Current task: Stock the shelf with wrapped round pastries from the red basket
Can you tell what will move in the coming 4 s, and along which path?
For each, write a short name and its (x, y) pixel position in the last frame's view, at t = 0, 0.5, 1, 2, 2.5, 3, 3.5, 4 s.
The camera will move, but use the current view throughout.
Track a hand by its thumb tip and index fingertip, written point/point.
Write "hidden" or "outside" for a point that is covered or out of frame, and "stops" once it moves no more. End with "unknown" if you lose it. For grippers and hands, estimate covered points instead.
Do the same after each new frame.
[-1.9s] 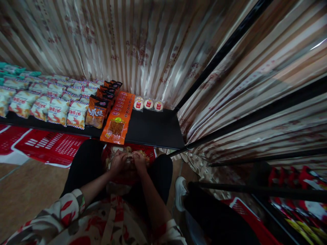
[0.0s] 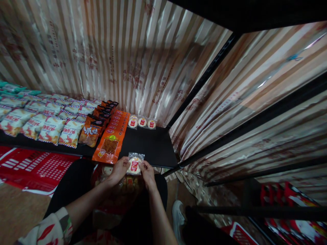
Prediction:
wrapped round white pastry with red label: (135, 165) (137, 158) (139, 152) (142, 142) (143, 138) (144, 135) (144, 132) (144, 129)
left hand: (130, 163)/(131, 160) (131, 156)/(133, 154) (134, 150)/(134, 148) (136, 143)/(137, 141) (137, 140)/(138, 137) (138, 137)/(139, 133) (139, 136)/(141, 133) (140, 133)/(142, 130)
right hand: (139, 163)/(138, 162) (141, 158)/(140, 156) (143, 153)/(142, 151) (145, 144)/(145, 143) (146, 140)/(146, 139) (147, 136)/(147, 136) (148, 134)/(147, 133) (148, 131)/(147, 130)

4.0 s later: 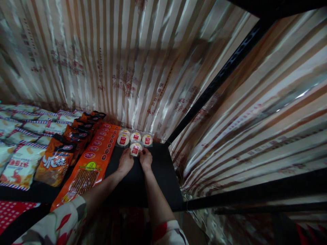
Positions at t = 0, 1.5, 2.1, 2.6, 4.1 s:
wrapped round white pastry with red label: (135, 149) (135, 142) (135, 142) (133, 143) (133, 143)
left hand: (129, 156)/(133, 149) (133, 153)/(135, 146) (133, 153)/(137, 147) (131, 161)/(134, 159) (112, 219)/(119, 212)
right hand: (141, 151)/(140, 149) (140, 145)/(142, 141) (140, 146)/(140, 143) (138, 159)/(134, 155) (119, 212)/(113, 203)

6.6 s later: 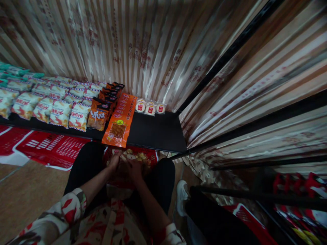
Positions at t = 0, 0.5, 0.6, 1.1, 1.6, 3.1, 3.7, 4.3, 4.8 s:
wrapped round white pastry with red label: (123, 157) (125, 161) (126, 161) (134, 161) (138, 161) (146, 150) (152, 145) (158, 135) (162, 128)
left hand: (121, 152)/(123, 154) (125, 156)/(124, 155) (125, 157)/(125, 155) (131, 158)/(132, 154) (133, 162)/(137, 154) (146, 158)/(146, 151) (151, 152)/(148, 148) (155, 139)/(153, 138) (157, 130)/(158, 131)
right hand: (127, 164)/(125, 159) (130, 169)/(127, 163) (131, 169)/(128, 164) (140, 172)/(136, 166) (148, 168)/(143, 163) (155, 150)/(160, 145) (157, 148)/(157, 144) (163, 136)/(163, 134) (167, 128)/(166, 127)

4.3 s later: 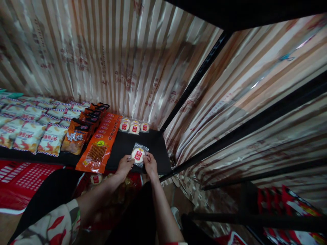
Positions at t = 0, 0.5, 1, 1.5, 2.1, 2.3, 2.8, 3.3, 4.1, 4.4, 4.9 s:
wrapped round white pastry with red label: (139, 155) (143, 147) (145, 142) (146, 138) (147, 135) (147, 133) (146, 131) stops
left hand: (135, 160)/(134, 159) (139, 150)/(140, 151) (141, 145)/(141, 144) (142, 142)/(144, 141) (143, 139)/(146, 136) (144, 139)/(146, 136) (143, 137)/(145, 133) (143, 137)/(144, 133) (144, 138)/(146, 135) (144, 140)/(147, 137) (144, 147)/(146, 148)
right hand: (144, 156)/(144, 154) (148, 147)/(148, 146) (150, 141)/(150, 140) (150, 139)/(150, 137) (152, 135)/(151, 134) (152, 134)/(151, 133) (151, 132)/(150, 131) (151, 132)/(150, 131) (150, 133)/(152, 131) (150, 137)/(150, 135) (148, 148)/(146, 145)

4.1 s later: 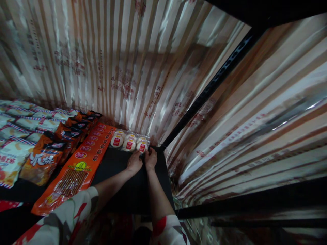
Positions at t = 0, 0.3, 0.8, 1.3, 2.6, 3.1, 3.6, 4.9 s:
left hand: (139, 159)/(143, 153) (139, 162)/(142, 157) (137, 174)/(140, 174) (129, 190)/(132, 190) (86, 235)/(90, 233) (78, 241)/(82, 233) (80, 236)/(83, 231) (86, 224)/(86, 219)
right hand: (148, 151)/(150, 148) (147, 157)/(147, 153) (143, 173)/(141, 168) (134, 188)/(130, 182) (94, 233)/(92, 226) (95, 236)/(94, 228) (91, 239)/(90, 237) (89, 238)/(89, 233)

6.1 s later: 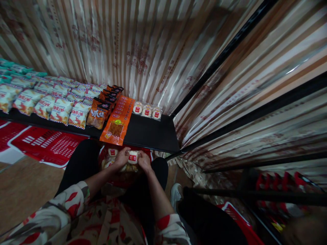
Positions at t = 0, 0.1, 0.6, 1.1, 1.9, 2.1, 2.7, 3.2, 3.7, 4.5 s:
wrapped round white pastry with red label: (133, 157) (134, 157) (139, 157) (138, 156) (137, 145) (138, 143) (141, 138) (142, 133) (142, 130) (141, 125)
left hand: (128, 153)/(130, 150) (128, 153)/(131, 150) (134, 157)/(135, 155) (137, 156)/(137, 156) (135, 146)/(135, 146) (135, 145)/(136, 145) (137, 140)/(136, 139) (135, 135)/(137, 133) (137, 134)/(137, 129) (138, 132)/(138, 127)
right hand: (139, 154)/(136, 154) (140, 154)/(137, 154) (141, 149)/(141, 149) (135, 147)/(138, 147) (141, 143)/(141, 143) (142, 142)/(142, 143) (145, 138)/(144, 138) (145, 134)/(145, 134) (145, 131)/(145, 130) (145, 126)/(144, 126)

